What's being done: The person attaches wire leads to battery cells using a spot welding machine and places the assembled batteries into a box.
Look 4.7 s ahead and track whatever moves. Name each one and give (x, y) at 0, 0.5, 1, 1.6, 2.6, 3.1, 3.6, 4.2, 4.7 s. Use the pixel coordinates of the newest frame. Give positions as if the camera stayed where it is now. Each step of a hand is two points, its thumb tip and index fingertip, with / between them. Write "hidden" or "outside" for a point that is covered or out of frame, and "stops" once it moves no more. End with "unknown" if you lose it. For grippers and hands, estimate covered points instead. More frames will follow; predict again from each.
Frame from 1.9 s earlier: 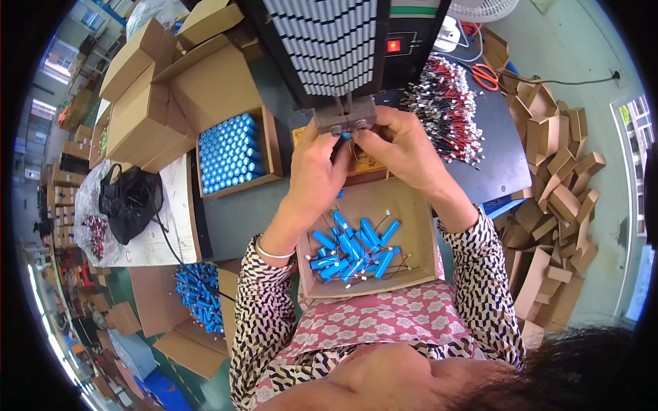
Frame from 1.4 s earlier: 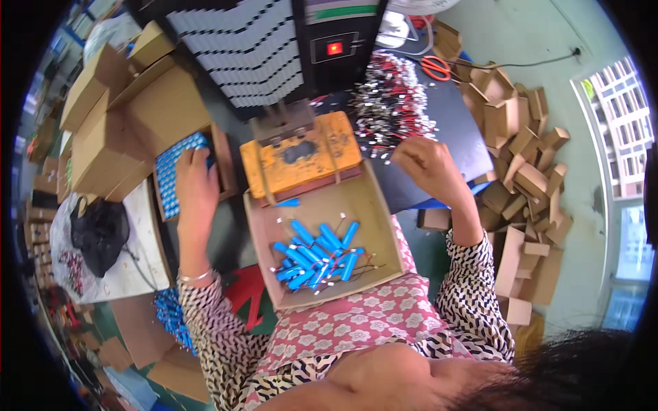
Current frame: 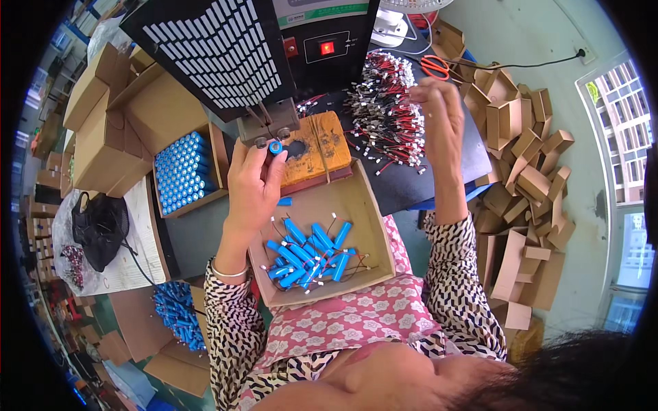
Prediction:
blue battery cell: (276, 148) (285, 143) (268, 157) (282, 147) (273, 153) (288, 143) (286, 141) (294, 229) (294, 229)
wire lead with white connector: (408, 97) (300, 144) (294, 144) (293, 150) (318, 146) (299, 142) (295, 140) hidden hidden
left hand: (282, 152)/(277, 142) (287, 149)/(286, 136) (276, 151)/(266, 139) (285, 152)/(283, 135) (281, 154)/(273, 142) (290, 149)/(289, 133) (287, 149)/(289, 127) (222, 159)/(221, 151) (196, 166)/(198, 157)
right hand: (422, 93)/(418, 93) (305, 150)/(313, 154) (301, 148)/(307, 152) (291, 143)/(302, 146) (338, 144)/(330, 140) (304, 140)/(305, 142) (293, 137)/(302, 140) (333, 204)/(325, 197) (387, 182)/(380, 169)

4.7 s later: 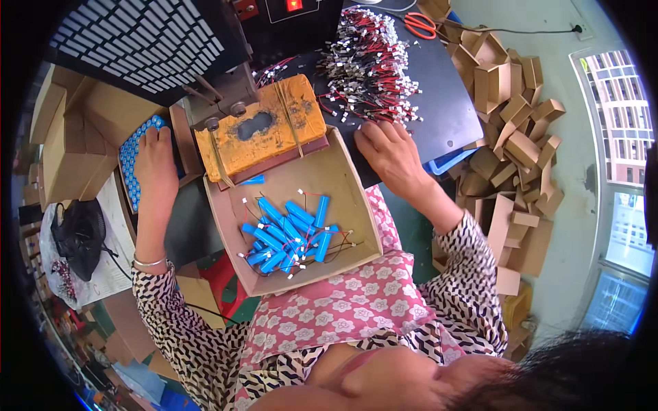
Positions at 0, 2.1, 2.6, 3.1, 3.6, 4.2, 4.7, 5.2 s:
wire lead with white connector: hidden (285, 139) (337, 91) (264, 116) (264, 109) (290, 107) (267, 110) (268, 110)
left hand: (163, 149)/(164, 140) (258, 121)/(258, 103) (255, 123)/(251, 106) (255, 124)/(255, 102) (257, 123)/(255, 101) (253, 120)/(241, 111) (258, 125)/(257, 102) (259, 114)/(256, 97)
right hand: (372, 148)/(364, 134) (289, 122)/(291, 121) (342, 92)/(344, 91) (266, 114)/(266, 117) (267, 110)/(270, 115) (300, 117)/(294, 108) (266, 116)/(271, 113) (267, 105)/(273, 103)

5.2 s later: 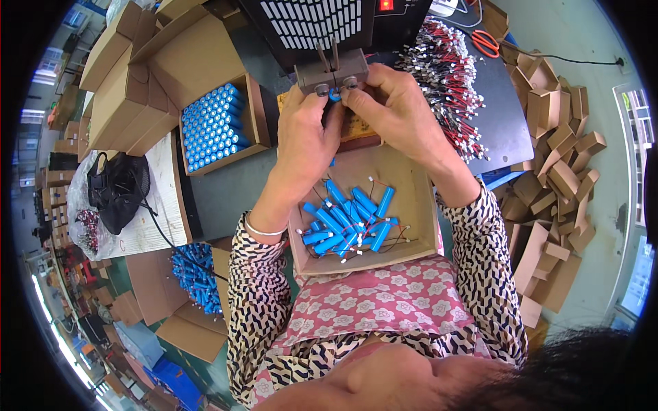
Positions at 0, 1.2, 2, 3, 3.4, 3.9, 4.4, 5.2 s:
blue battery cell: (334, 97) (345, 173) stops
blue battery cell: hidden hidden (262, 97) (325, 101) (326, 98) (327, 98) (314, 108) (327, 100)
wire lead with white connector: (344, 99) (362, 172) stops
wire lead with white connector: hidden hidden hidden (378, 105) (334, 100) (346, 99) (351, 113) (337, 101)
left hand: (336, 101)/(335, 85) (231, 126)/(227, 113) (267, 95)/(258, 90) (328, 106)/(328, 95) (326, 111)/(329, 91) (330, 104)/(330, 89) (323, 110)/(313, 103) (330, 111)/(333, 89)
right hand: (349, 93)/(351, 92) (479, 121)/(474, 114) (480, 132)/(480, 128) (392, 107)/(395, 103) (338, 98)/(346, 103) (359, 102)/(357, 92) (365, 114)/(361, 110) (341, 95)/(349, 100)

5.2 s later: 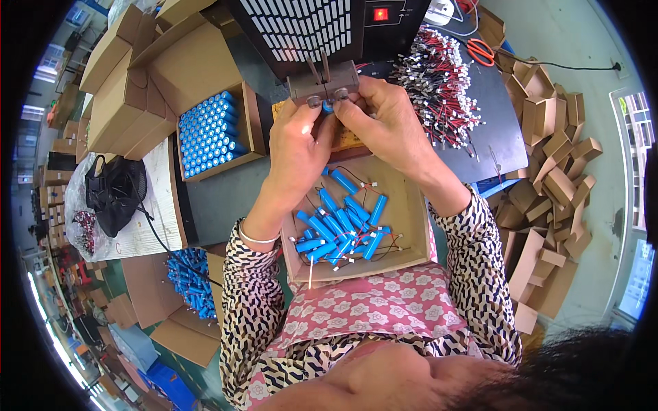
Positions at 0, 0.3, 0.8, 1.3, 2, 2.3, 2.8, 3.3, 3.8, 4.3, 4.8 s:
blue battery cell: hidden hidden hidden hidden (313, 121) (327, 105) (326, 106) (314, 114) (332, 106) (329, 105) (323, 182)
wire lead with white connector: (337, 109) (361, 112) hidden hidden hidden hidden hidden hidden hidden hidden hidden
wire lead with white connector: hidden hidden hidden hidden (359, 129) (344, 110) (338, 108) (348, 111) (342, 108) (337, 109) hidden
left hand: (330, 118)/(334, 97) (328, 121)/(326, 105) (251, 140)/(247, 126) (235, 116)/(238, 112) (317, 132)/(318, 117) (330, 119)/(330, 101) (327, 115)/(330, 100) (324, 116)/(320, 105) (331, 117)/(335, 97) (327, 115)/(331, 95) (234, 109)/(237, 109)
right hand: (341, 103)/(349, 108) (386, 118)/(384, 108) (497, 169)/(502, 165) (480, 142)/(476, 136) (372, 128)/(370, 130) (353, 112)/(353, 116) (340, 105)/(347, 110) (376, 146)/(362, 125) (346, 108)/(348, 106) (340, 105)/(340, 106) (446, 133)/(438, 123)

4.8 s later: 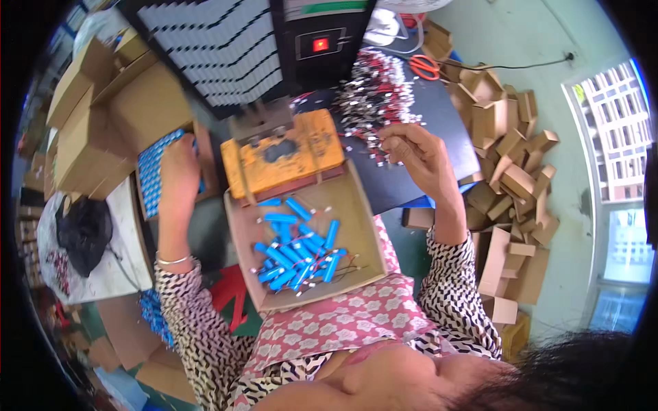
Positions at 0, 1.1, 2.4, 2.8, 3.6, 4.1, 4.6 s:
blue battery cell: hidden (195, 131) (271, 140) (277, 136) (272, 145) (275, 139) (273, 140)
wire lead with white connector: hidden hidden (281, 143) (286, 139) (304, 160) (285, 139) (282, 144)
left hand: (191, 145)/(194, 145) (197, 141)/(190, 139) (274, 148)/(273, 132) (280, 145)/(281, 128) (277, 151)/(271, 146) (276, 150)/(279, 130) (274, 148)/(274, 132)
right hand: (387, 151)/(379, 143) (444, 137)/(433, 138) (282, 136)/(285, 139) (290, 132)/(289, 131) (307, 148)/(306, 149) (288, 138)/(291, 141) (283, 136)/(280, 132)

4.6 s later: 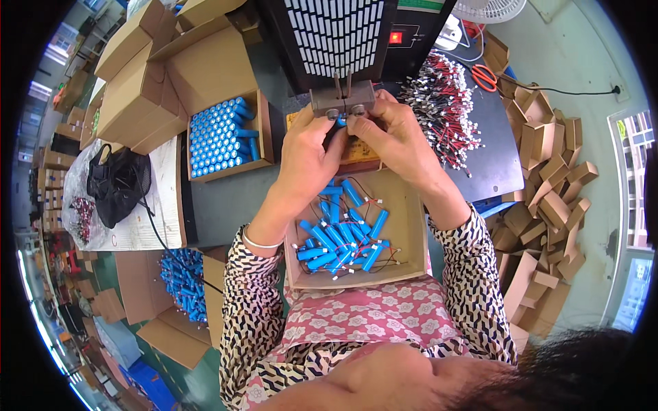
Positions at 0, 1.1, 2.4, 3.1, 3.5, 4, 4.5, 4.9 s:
blue battery cell: (340, 122) (310, 206) stops
blue battery cell: hidden (273, 115) (330, 122) (278, 119) (300, 124) (337, 124) (338, 123) (313, 203)
wire lead with white connector: hidden (477, 152) (351, 123) (356, 119) (347, 127) (354, 121) (352, 122) hidden
left hand: (340, 131)/(343, 115) (290, 123)/(285, 108) (339, 130)/(342, 114) (317, 118)/(311, 110) (328, 127)/(327, 117) (342, 134)/(346, 114) (341, 132)/(348, 112) (265, 135)/(266, 124)
right hand: (354, 120)/(350, 115) (474, 173)/(473, 165) (355, 119)/(362, 127) (361, 139)/(364, 129) (359, 131)/(355, 124) (357, 122)/(359, 124) (354, 118)/(358, 121) (384, 203)/(383, 192)

